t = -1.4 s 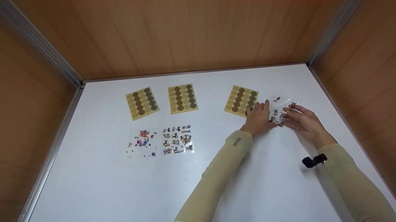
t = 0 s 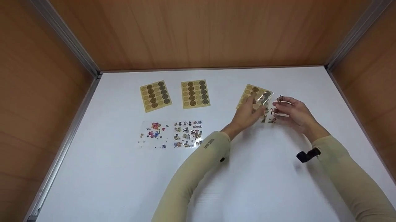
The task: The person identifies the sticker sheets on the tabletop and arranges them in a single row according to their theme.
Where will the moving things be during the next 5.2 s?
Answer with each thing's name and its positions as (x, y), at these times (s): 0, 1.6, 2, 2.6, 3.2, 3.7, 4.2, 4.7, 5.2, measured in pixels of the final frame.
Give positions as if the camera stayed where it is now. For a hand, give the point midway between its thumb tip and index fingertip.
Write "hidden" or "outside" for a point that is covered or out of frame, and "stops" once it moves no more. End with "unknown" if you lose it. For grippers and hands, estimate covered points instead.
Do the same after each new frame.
clear sticker sheet with cartoon characters: (270, 107) (227, 127) (223, 129) stops
left hand: (259, 99) (209, 122) (205, 125) (203, 124) (203, 125) (204, 125) (203, 124) (204, 124) (215, 137)
right hand: (274, 103) (236, 117) (233, 120) (229, 125) (228, 133) stops

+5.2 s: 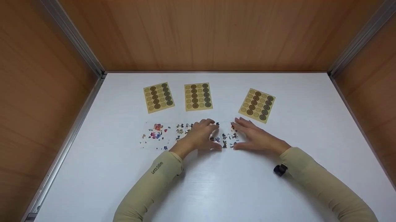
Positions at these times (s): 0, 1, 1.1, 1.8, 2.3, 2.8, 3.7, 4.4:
left hand: (217, 140) (215, 140) (216, 140) (236, 118) (240, 110) (245, 109) stops

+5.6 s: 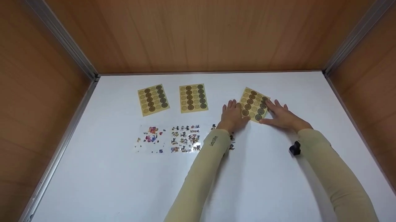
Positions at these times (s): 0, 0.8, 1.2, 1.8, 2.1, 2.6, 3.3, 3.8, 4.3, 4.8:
left hand: (241, 109) (241, 106) (243, 104) (242, 99) (243, 101) (240, 103) (239, 103) (242, 100) (243, 99) (246, 111)

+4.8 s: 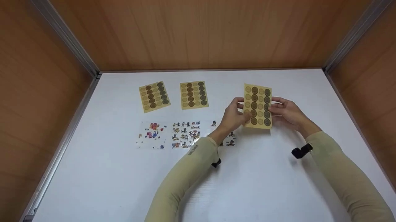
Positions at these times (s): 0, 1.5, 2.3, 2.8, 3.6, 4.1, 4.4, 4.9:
yellow sheet of round stickers: (257, 107) (257, 121) (257, 125) (256, 126) (255, 130) stops
left hand: (246, 107) (240, 118) (240, 120) (240, 123) (239, 125) (239, 125) (244, 128) (246, 135)
right hand: (265, 104) (267, 112) (264, 120) (259, 129) (258, 134) stops

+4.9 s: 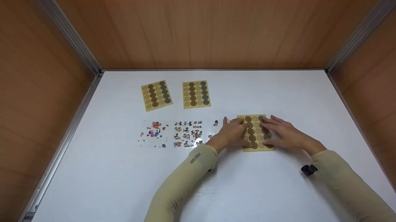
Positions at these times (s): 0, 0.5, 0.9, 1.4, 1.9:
left hand: (248, 135) (248, 135) (248, 136) (247, 134) (233, 119)

